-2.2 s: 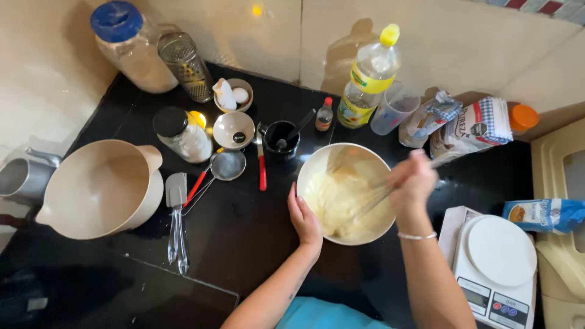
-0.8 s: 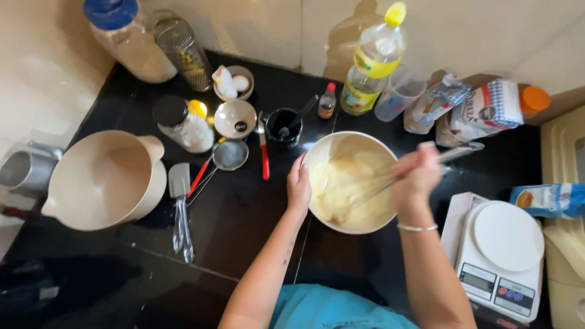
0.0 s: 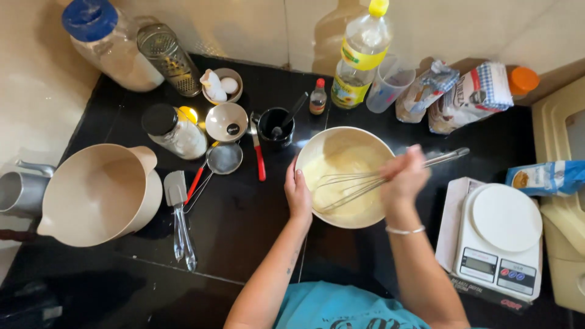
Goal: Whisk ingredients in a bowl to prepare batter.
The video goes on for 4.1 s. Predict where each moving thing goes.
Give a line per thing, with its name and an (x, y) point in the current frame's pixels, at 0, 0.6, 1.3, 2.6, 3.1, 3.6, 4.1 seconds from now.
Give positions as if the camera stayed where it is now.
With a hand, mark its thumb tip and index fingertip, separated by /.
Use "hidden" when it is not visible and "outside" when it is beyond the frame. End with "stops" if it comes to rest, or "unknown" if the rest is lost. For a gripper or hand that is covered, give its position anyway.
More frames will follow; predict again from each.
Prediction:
metal wire whisk: (391, 174) (402, 166) (386, 184) (417, 191) (422, 186) (404, 193) (397, 188)
round cream bowl of batter: (346, 177) (346, 178) (343, 186) (346, 196) (348, 193) (348, 191) (342, 189)
left hand: (299, 171)/(297, 158) (302, 161)/(298, 150) (298, 188)/(293, 174) (303, 176)/(302, 162) (300, 178)/(300, 164) (298, 180)/(297, 167) (293, 198)/(287, 193)
right hand: (414, 146)/(403, 168) (428, 132)/(412, 158) (406, 156)/(388, 173) (458, 186)/(425, 192) (464, 165)/(445, 187) (438, 164)/(418, 181) (410, 166)/(403, 179)

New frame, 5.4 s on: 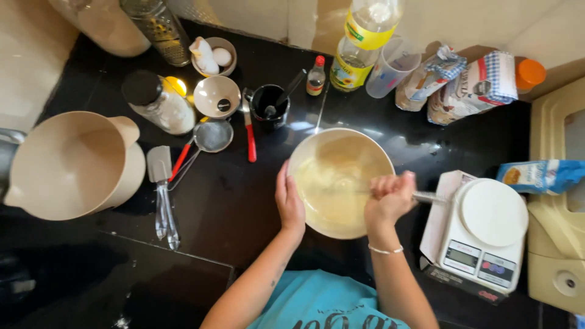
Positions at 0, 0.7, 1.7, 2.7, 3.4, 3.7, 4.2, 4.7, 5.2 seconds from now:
metal wire whisk: (382, 190) (412, 186) (390, 186) (406, 199) (398, 195) (402, 194) (389, 196) (377, 190) (401, 183)
round cream bowl of batter: (341, 183) (340, 185) (339, 180) (343, 197) (339, 187) (339, 185) (338, 187) (339, 179) (347, 174)
left hand: (289, 177)/(287, 162) (289, 170)/(289, 154) (288, 174)/(287, 159) (297, 169)/(300, 155) (286, 178)/(286, 161) (285, 181)/(285, 164) (285, 186)/(284, 169) (287, 184)/(283, 169) (309, 190)/(293, 180)
right hand: (411, 172)/(396, 192) (460, 169)/(437, 191) (412, 161)/(403, 177) (442, 182)/(409, 198) (440, 170)/(418, 186) (447, 172)/(424, 188) (416, 174)/(401, 195) (404, 169)/(391, 192) (438, 167)/(409, 179)

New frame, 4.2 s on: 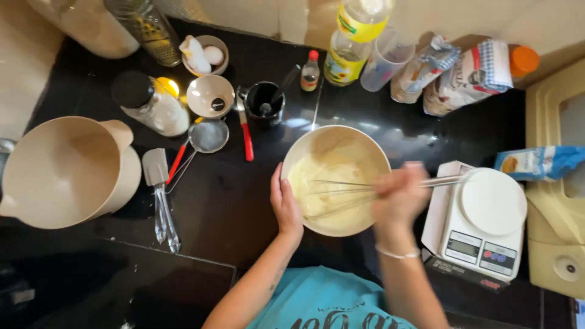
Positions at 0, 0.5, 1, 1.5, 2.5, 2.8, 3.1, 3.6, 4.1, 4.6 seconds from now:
metal wire whisk: (388, 186) (375, 182) (399, 173) (420, 160) (379, 166) (377, 166) (383, 160) (388, 152) (409, 139) (409, 140)
round cream bowl of batter: (336, 180) (337, 172) (345, 166) (346, 164) (340, 156) (340, 154) stops
left hand: (284, 182)/(281, 165) (286, 180)/(281, 165) (308, 185)/(291, 176) (299, 149)/(295, 129) (290, 167)/(282, 150) (291, 165)/(282, 148) (290, 163)/(282, 147) (291, 148)/(288, 131) (289, 149)/(287, 132) (287, 156)/(283, 138)
right hand: (414, 163)/(400, 185) (401, 159)/(389, 182) (435, 155)/(407, 169) (464, 136)/(443, 156) (407, 145)/(395, 167) (411, 143)/(395, 165) (408, 134)/(393, 156) (410, 125)/(395, 147) (444, 120)/(424, 139) (442, 101)/(418, 133)

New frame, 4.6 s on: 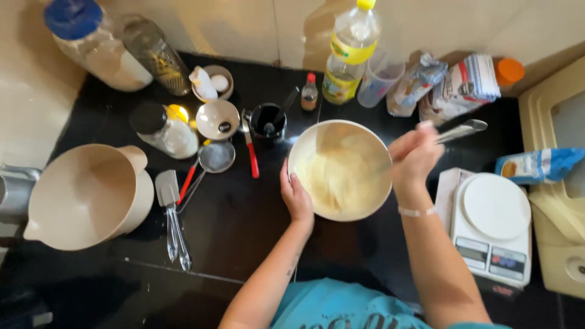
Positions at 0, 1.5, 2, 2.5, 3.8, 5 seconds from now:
metal wire whisk: (404, 157) (385, 157) (406, 146) (376, 167) (303, 190) (292, 174)
left hand: (293, 177)/(288, 161) (293, 166)/(297, 151) (291, 169)/(294, 154) (288, 172)/(290, 157) (315, 198)/(283, 157) (255, 149)/(275, 170)
right hand: (430, 122)/(411, 150) (403, 128)/(381, 150) (434, 118)/(418, 143) (365, 145)/(364, 176) (300, 199)/(296, 176) (394, 170)/(387, 164)

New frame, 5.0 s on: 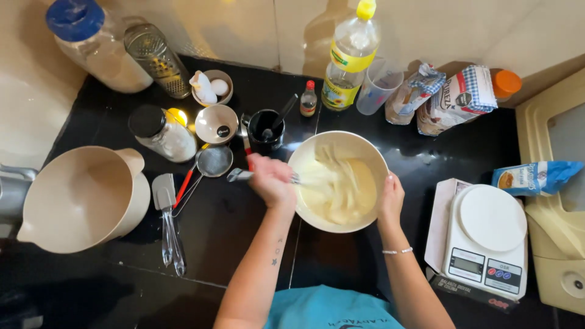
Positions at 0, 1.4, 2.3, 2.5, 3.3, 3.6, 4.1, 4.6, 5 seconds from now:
metal wire whisk: (288, 178) (279, 175) (300, 189) (289, 176) (281, 177) (275, 176) (280, 183) (295, 183) (289, 188)
left hand: (251, 153)/(271, 175) (234, 165)/(259, 181) (280, 163)/(301, 189) (253, 160)/(274, 181) (236, 164)/(260, 183) (236, 161)/(258, 177) (243, 163)/(270, 182) (279, 147)/(295, 179) (268, 154)/(281, 180)
right hand: (391, 175)/(384, 169) (391, 185)/(390, 180) (386, 173)/(383, 168) (380, 170)/(381, 163) (386, 187)/(385, 179) stops

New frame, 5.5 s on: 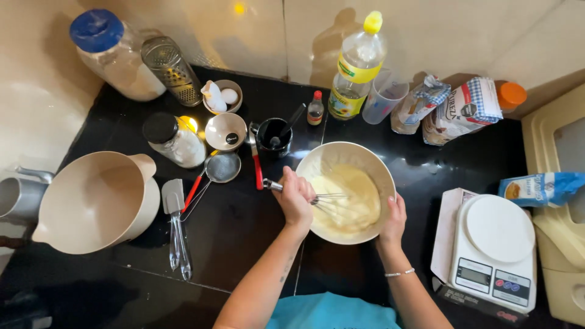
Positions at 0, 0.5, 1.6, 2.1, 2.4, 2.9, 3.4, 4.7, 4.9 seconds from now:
metal wire whisk: (306, 196) (309, 187) (296, 199) (285, 186) (295, 192) (295, 190) (293, 196) (308, 200) (303, 192)
left hand: (284, 165)/(296, 192) (289, 157)/(302, 184) (267, 175)/(286, 199) (254, 168)/(276, 187) (268, 169)/(285, 191) (259, 172)/(281, 194) (265, 173)/(282, 195) (281, 164)/(294, 193) (278, 163)/(293, 190)
right hand: (393, 197)/(393, 190) (389, 199)/(390, 192) (386, 212)/(390, 204) stops

